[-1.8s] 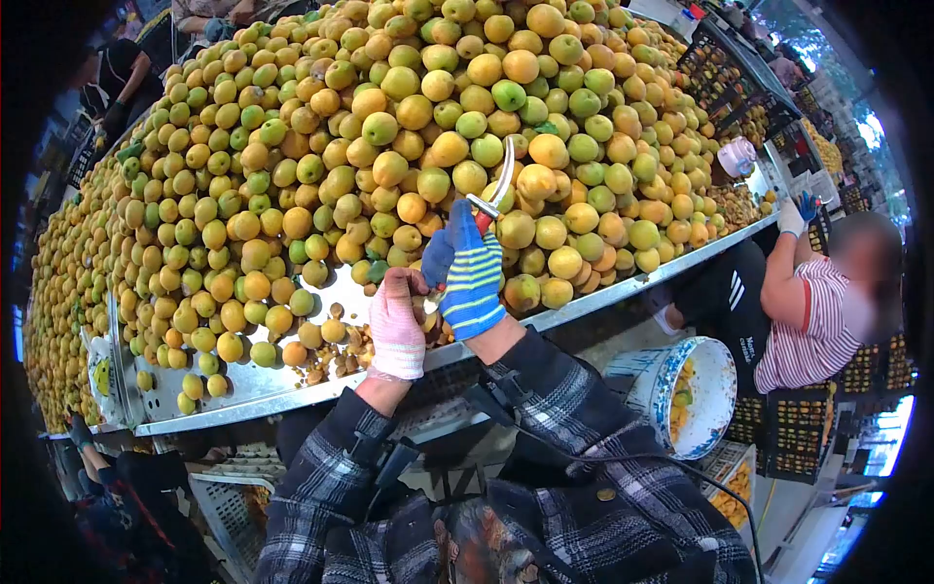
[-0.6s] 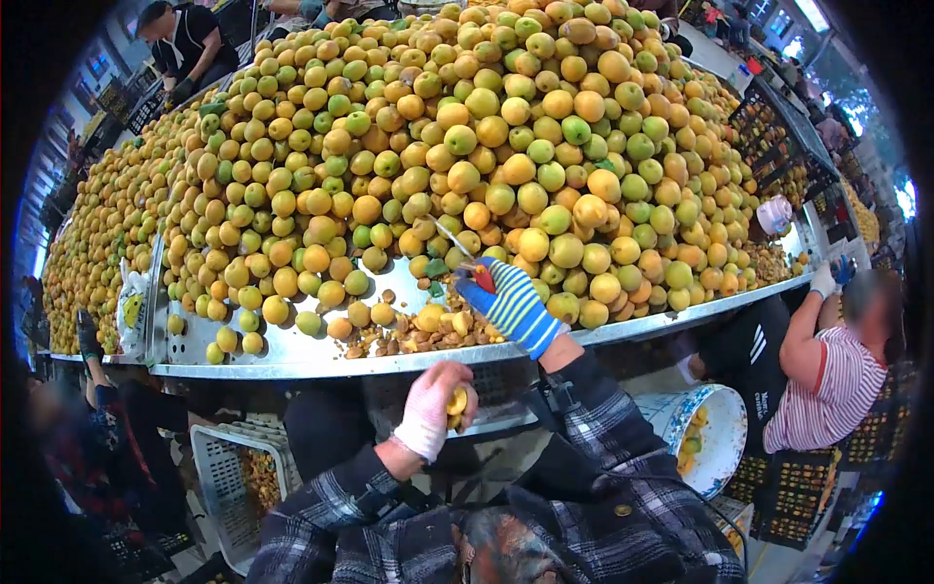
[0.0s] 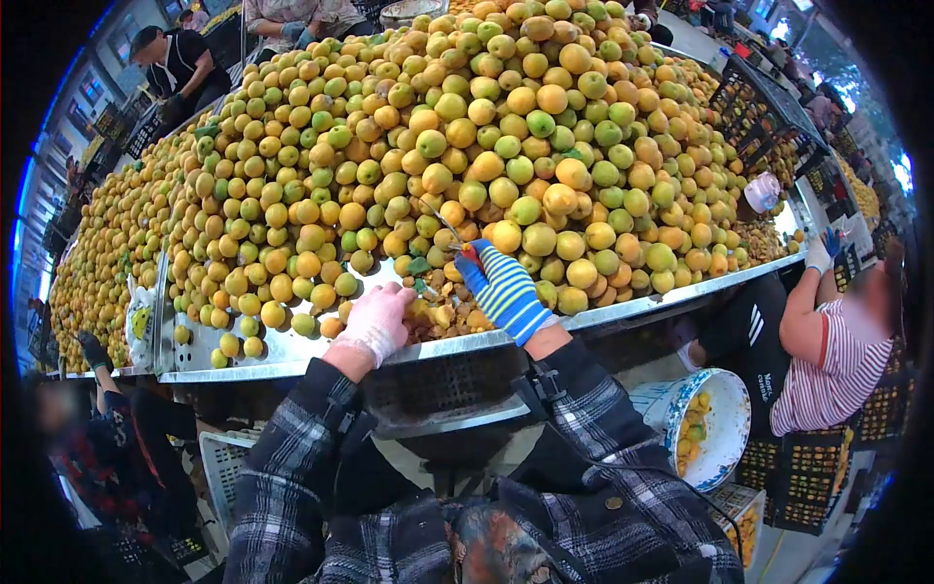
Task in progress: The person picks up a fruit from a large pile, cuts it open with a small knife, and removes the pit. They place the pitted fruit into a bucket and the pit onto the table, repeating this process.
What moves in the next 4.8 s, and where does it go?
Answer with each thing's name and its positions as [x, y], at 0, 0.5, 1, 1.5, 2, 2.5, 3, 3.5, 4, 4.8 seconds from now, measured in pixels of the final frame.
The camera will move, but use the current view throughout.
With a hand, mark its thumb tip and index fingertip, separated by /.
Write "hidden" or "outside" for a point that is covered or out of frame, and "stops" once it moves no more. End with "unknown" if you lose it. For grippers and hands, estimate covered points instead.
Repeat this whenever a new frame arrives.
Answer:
small curved knife with red handle: [463, 245] [479, 242] [505, 222] [505, 219] [460, 249] [428, 262] [421, 261] [423, 264] [417, 265] [435, 269]
cut yellow apricot half: [419, 312] [412, 296] [454, 390] hidden hidden hidden hidden hidden hidden hidden
yellow-orange apricot: hidden hidden hidden hidden [406, 285] [404, 266] [403, 265] [406, 268] [396, 262] [404, 252]
left hand: [403, 318]/[410, 293] [412, 309]/[411, 282] [449, 395]/[446, 378] [491, 282]/[463, 266] [393, 268]/[418, 266] [383, 254]/[406, 253] [378, 251]/[409, 252] [386, 252]/[416, 253] [382, 254]/[394, 252] [381, 241]/[406, 239]
right hand: [456, 261]/[469, 253] [470, 255]/[487, 252] [498, 231]/[504, 235] [502, 229]/[509, 233] [458, 257]/[452, 268] [425, 272]/[432, 276] [419, 269]/[428, 272] [417, 272]/[433, 272] [407, 274]/[421, 278] [433, 279]/[439, 284]

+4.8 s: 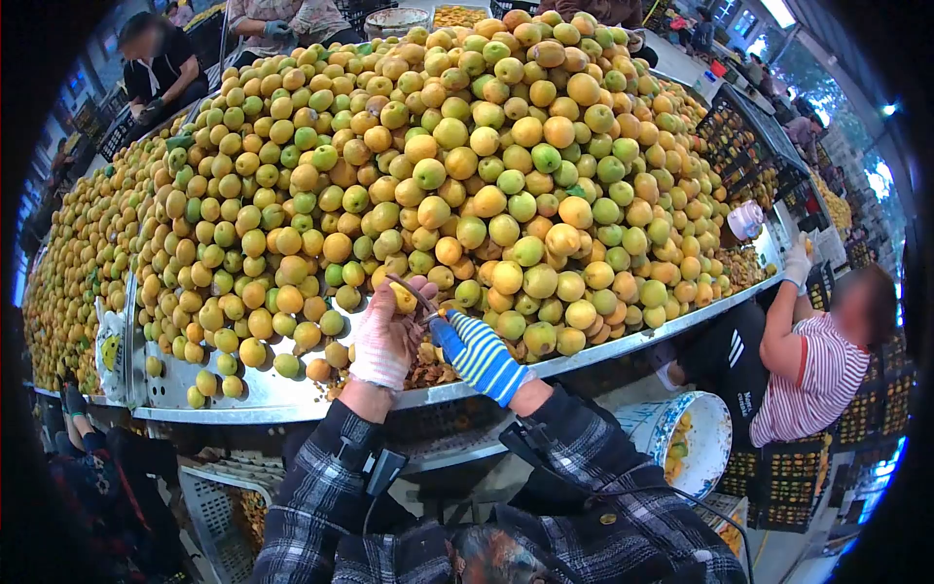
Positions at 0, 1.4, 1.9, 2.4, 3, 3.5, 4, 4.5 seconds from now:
small curved knife with red handle: [433, 312] [439, 308] [428, 308] [432, 316] [439, 301] [479, 270] [436, 309] [508, 263]
yellow-orange apricot: [403, 296] [416, 295] [412, 294] [409, 301] [412, 309] [393, 313] [402, 310] [418, 327]
left hand: [379, 286]/[403, 280] [404, 298]/[419, 281] [398, 301]/[416, 285] [410, 322]/[412, 288] [394, 308]/[408, 300] [380, 304]/[396, 281] [391, 303]/[406, 290] [393, 294]/[431, 318]
right hand: [433, 325]/[437, 328] [434, 325]/[444, 323] [437, 320]/[427, 328] [426, 330]/[437, 337] [431, 341]/[445, 297] [458, 295]/[453, 283] [408, 328]/[435, 310] [479, 271]/[475, 268]

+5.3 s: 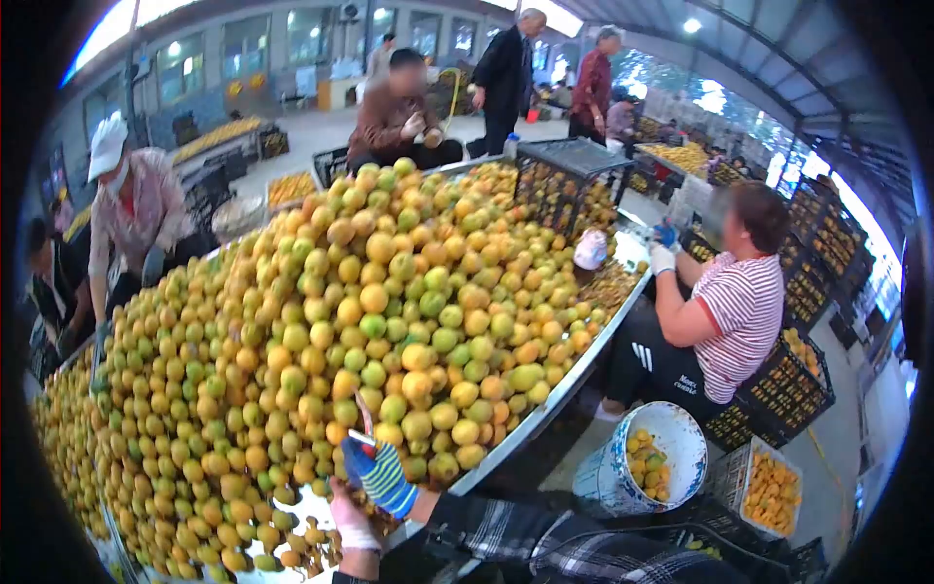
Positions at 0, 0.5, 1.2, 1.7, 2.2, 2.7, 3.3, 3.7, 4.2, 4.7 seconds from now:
small curved knife with red handle: [365, 439] [371, 424] [330, 467] [348, 458] [349, 458] [340, 473] [339, 470] [334, 475] stops
green-yellow apricot: [281, 520] [281, 520] [281, 520] [281, 520] hidden hidden [303, 500] [326, 498] [326, 493] [324, 490]
left hand: [327, 478]/[354, 479] [334, 474]/[340, 469] [302, 475]/[296, 465] [388, 558]/[413, 557] [292, 526]/[275, 509] [300, 524]/[280, 505] [282, 496]/[298, 486] [310, 494]/[318, 481] stops
right hand: [344, 445]/[341, 453] [352, 421]/[353, 442] [329, 481]/[330, 470] [345, 471]/[353, 466] [349, 471]/[358, 462] [343, 482]/[353, 478] [343, 480]/[345, 486] [341, 484]/[338, 489] [337, 489]/[340, 493] [339, 488]/[340, 497]

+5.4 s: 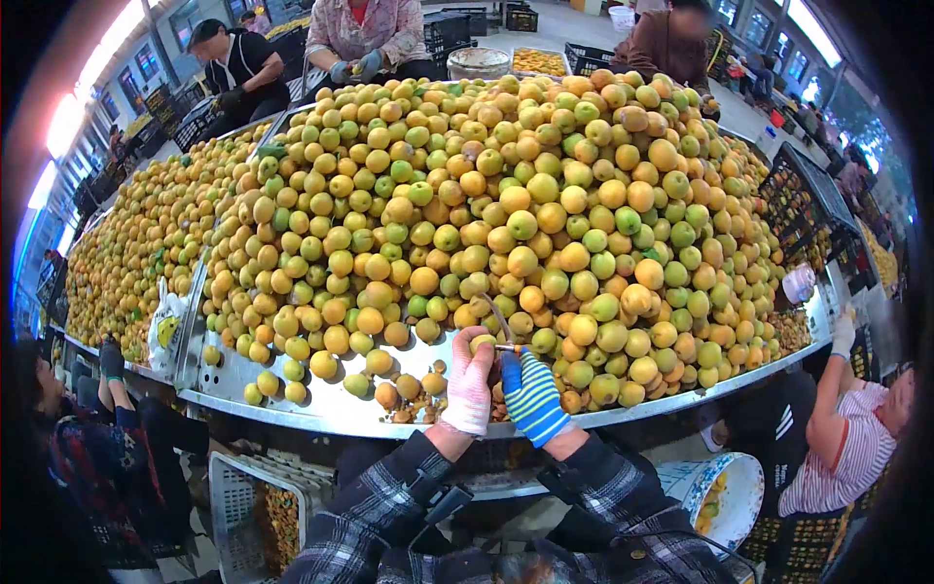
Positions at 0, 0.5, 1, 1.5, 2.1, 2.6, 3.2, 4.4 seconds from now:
small curved knife with red handle: [511, 347] [504, 347] [506, 354] [504, 359] [514, 352] [514, 355] [513, 353] [548, 351]
green-yellow apricot: [483, 346] [486, 345] [489, 338] [495, 344] [499, 333] [500, 340] [495, 337] [477, 330]
left hand: [486, 344]/[484, 332] [482, 341]/[487, 329] [473, 333]/[484, 314] [488, 341]/[488, 314] [497, 340]/[498, 324] [498, 332]/[499, 323] [479, 327]/[496, 324] [488, 339]/[487, 318]
right hand: [503, 356]/[507, 358] [515, 345]/[507, 374] [507, 365]/[505, 372] [503, 369]/[510, 376] [512, 361]/[523, 362] [508, 367]/[520, 365] [505, 365]/[519, 364] [529, 364]/[543, 362]

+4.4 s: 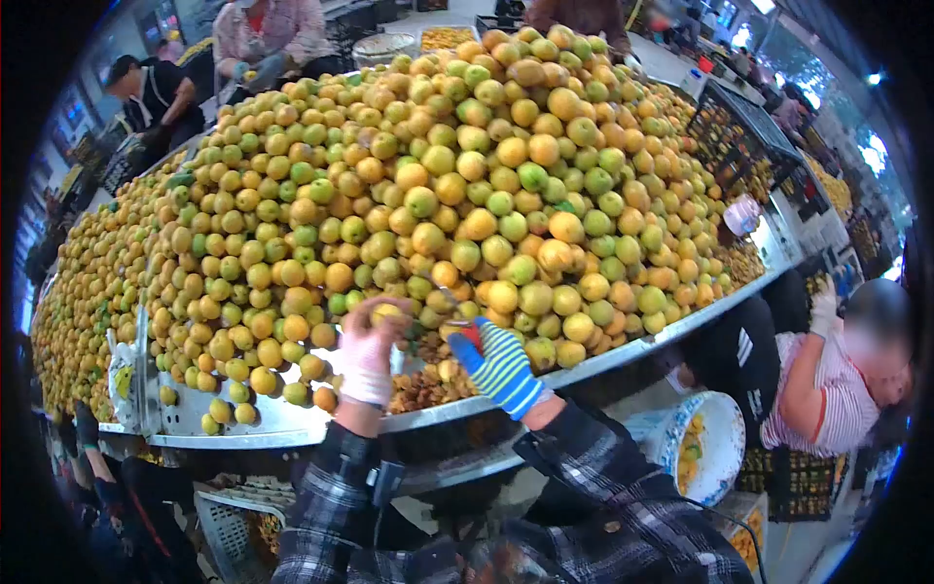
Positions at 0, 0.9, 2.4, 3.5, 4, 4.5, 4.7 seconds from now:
small curved knife with red handle: [466, 326] [468, 317] [533, 282] [514, 282] [512, 289] [523, 289] [531, 269]
green-yellow apricot: [385, 317] [440, 337] [454, 349] stops
left hand: [402, 324]/[398, 303] [443, 351]/[438, 325] [436, 335]/[459, 332] [438, 332]/[454, 336] [443, 339]/[451, 336] [473, 368]/[458, 339] [454, 356]/[459, 344]
right hand: [447, 342]/[464, 337] [450, 324]/[446, 334] [501, 277]/[504, 297] [492, 268]/[488, 300] [500, 273]/[495, 314] [512, 267]/[509, 313] [511, 262]/[509, 301]

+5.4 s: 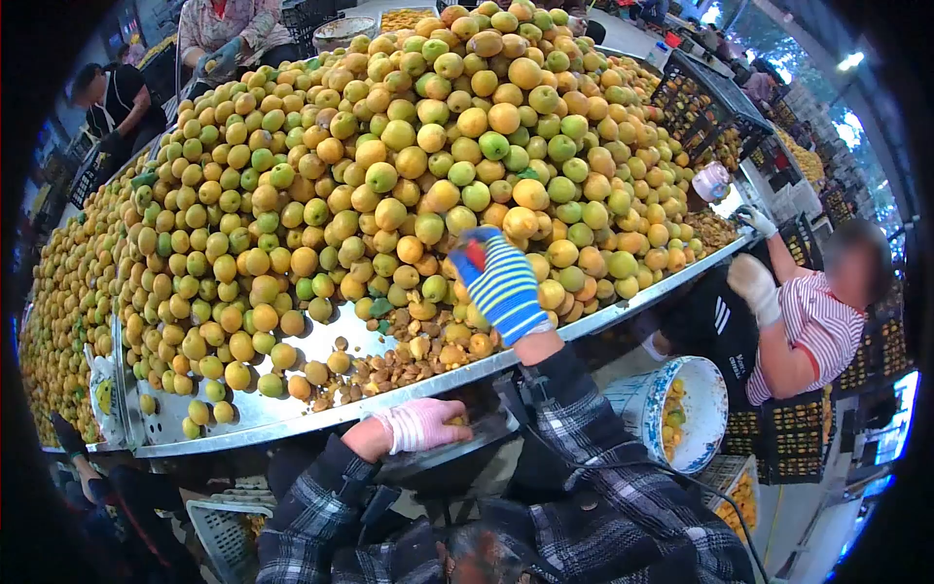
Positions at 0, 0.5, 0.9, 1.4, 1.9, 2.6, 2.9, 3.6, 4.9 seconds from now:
small curved knife with red handle: [473, 248] [513, 218] [474, 244] [419, 294] [413, 297] [405, 299] [405, 309] [398, 311] [405, 315]
large yellow-green apricot: [435, 288] [434, 278] [434, 271] [396, 303] [387, 307] [363, 293] [372, 292] [364, 294] [373, 299]
left hand: [469, 434]/[459, 426] [472, 291]/[439, 275] [452, 291]/[428, 256] [400, 319]/[393, 283] [398, 322]/[386, 286] [353, 299]/[362, 270] [367, 302]/[367, 271] [350, 292]/[379, 281] [381, 300]/[376, 288]
right hand: [454, 254]/[476, 235] [513, 230]/[514, 231] [475, 257]/[472, 266] [419, 305]/[427, 302] [407, 310]/[420, 309] [410, 300]/[408, 325] [405, 321]/[417, 322] stops

